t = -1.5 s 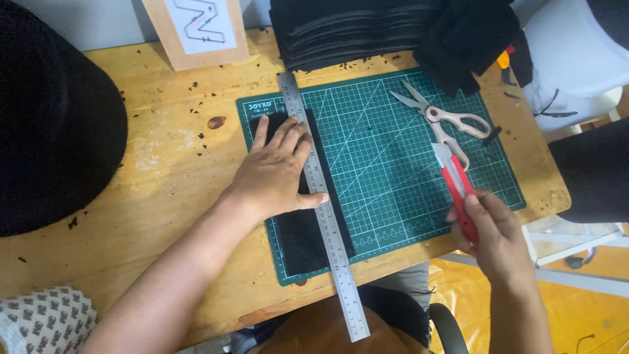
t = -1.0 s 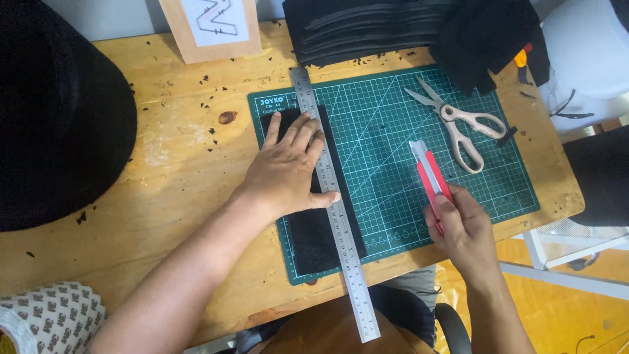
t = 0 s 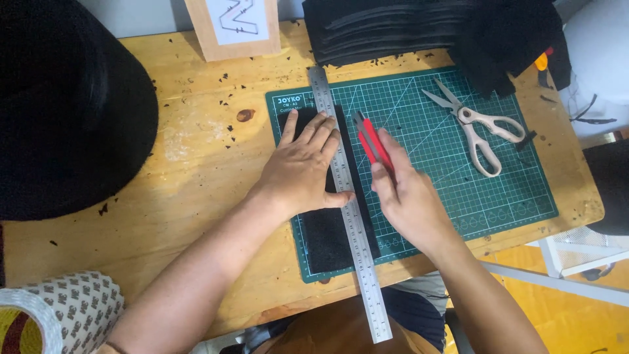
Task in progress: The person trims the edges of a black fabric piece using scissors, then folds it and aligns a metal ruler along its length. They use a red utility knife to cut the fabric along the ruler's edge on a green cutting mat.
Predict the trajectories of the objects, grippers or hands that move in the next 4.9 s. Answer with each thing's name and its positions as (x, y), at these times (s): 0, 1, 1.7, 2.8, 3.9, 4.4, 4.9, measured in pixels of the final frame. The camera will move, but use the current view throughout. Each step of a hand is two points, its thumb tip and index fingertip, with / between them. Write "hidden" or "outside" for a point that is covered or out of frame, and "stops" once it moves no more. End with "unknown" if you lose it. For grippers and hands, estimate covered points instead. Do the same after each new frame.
red utility knife: (374, 149) (348, 134) (343, 131) (341, 129) (339, 134) (340, 141) (341, 148)
right hand: (376, 167)/(381, 140) (348, 155)/(355, 120) (344, 153)/(349, 118) (344, 155)/(347, 119) (346, 165)/(347, 129) (346, 170)/(349, 132) (346, 177)/(352, 137)

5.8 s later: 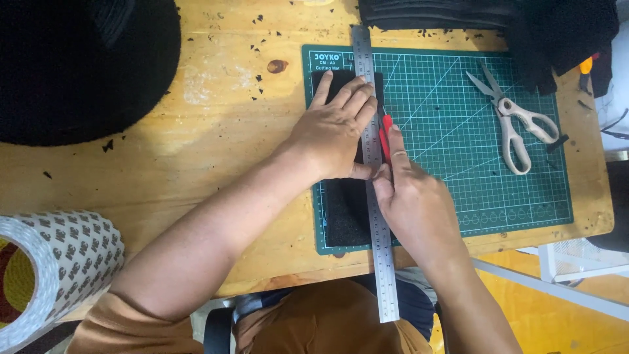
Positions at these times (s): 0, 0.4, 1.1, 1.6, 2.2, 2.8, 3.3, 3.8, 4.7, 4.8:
red utility knife: (386, 140) (386, 147) (388, 162) (389, 168) (389, 174) (390, 180) (404, 180) (383, 210) (377, 211) (377, 209)
left hand: (374, 178)/(373, 104) (378, 177)/(371, 104) (384, 177)/(374, 96) (384, 176)/(374, 97) (383, 175)/(376, 96) (382, 176)/(375, 96) (381, 175)/(375, 96) (379, 175)/(375, 97) (384, 176)/(377, 141) (388, 176)/(374, 139)
right hand: (384, 171)/(394, 129) (383, 180)/(395, 139) (384, 198)/(394, 153) (385, 206)/(395, 161) (385, 212)/(396, 167) (386, 218)/(397, 172) (398, 218)/(419, 173) (379, 252)/(401, 214) (377, 250)/(392, 214) (379, 250)/(393, 213)

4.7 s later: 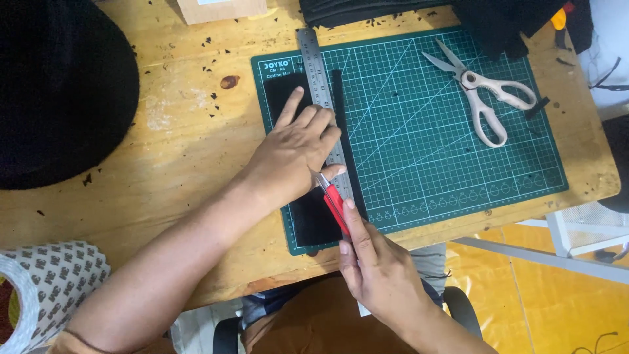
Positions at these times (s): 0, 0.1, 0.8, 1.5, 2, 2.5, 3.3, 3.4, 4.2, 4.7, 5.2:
red utility knife: (336, 206) (336, 205) (348, 200) (368, 191) (360, 155) (350, 151) (344, 152) (343, 154) (346, 171) (349, 181) (352, 190)
left hand: (345, 171)/(335, 137) (348, 170)/(334, 136) (348, 210)/(336, 149) (346, 204)/(338, 149) (347, 206)/(338, 149) (347, 206)/(338, 145) (343, 206)/(338, 146) (343, 207)/(337, 145) (349, 202)/(339, 144) stops
right hand: (344, 245)/(348, 207) (346, 244)/(349, 206) (354, 242)/(364, 199) (373, 234)/(387, 184) (361, 191)/(372, 144) (353, 184)/(362, 140) (346, 184)/(351, 141) (346, 186)/(349, 144) (345, 206)/(353, 164) (348, 218)/(355, 173) (350, 230)/(359, 184)

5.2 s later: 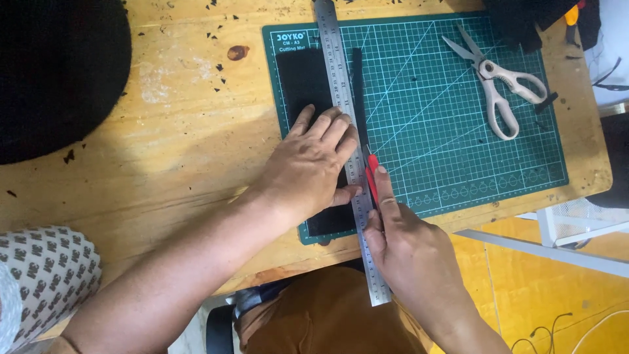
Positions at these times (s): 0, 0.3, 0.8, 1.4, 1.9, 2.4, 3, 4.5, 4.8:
red utility knife: (372, 179) (373, 184) (374, 193) (376, 201) (409, 213) (366, 246) (368, 244) (419, 222) (414, 205)
left hand: (365, 191)/(356, 131) (364, 192)/(356, 131) (363, 194)/(354, 129) (361, 192)/(354, 130) (360, 193)/(356, 129) (362, 190)/(355, 136) (358, 188)/(358, 156) (369, 230)/(358, 182) (369, 241)/(359, 183)
right hand: (369, 221)/(380, 173) (371, 226)/(381, 179) (372, 236)/(382, 188) (374, 244)/(384, 196) (407, 251)/(425, 200) (367, 284)/(382, 251) (373, 281)/(388, 247) (416, 265)/(442, 217) (415, 242)/(430, 194)

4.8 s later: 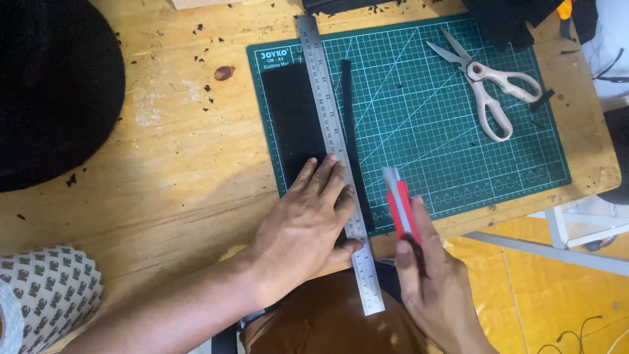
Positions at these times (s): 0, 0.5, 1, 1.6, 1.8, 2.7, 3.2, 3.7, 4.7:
red utility knife: (402, 212) (367, 189) (360, 183) (359, 195) (360, 200) (364, 218) (367, 232) (370, 247) (377, 271)
thin black fabric strip: (352, 147) (352, 147) (352, 147) (352, 147) (352, 147) (352, 147) (352, 147) (352, 147) (376, 149)
left hand: (359, 250)/(347, 193) (355, 253)/(350, 193) (350, 252)/(348, 189) (349, 230)/(346, 179) (328, 215)/(347, 182) (365, 249)/(345, 188) (366, 249)/(343, 190) (362, 249)/(345, 188) (360, 247)/(348, 188)
right hand: (403, 250)/(418, 201) (367, 229)/(379, 179) (364, 226)/(369, 175) (360, 236)/(365, 189) (362, 244)/(365, 196) (365, 267)/(370, 217) (370, 277)/(374, 232) (372, 295)/(378, 248) (378, 320)/(387, 272)

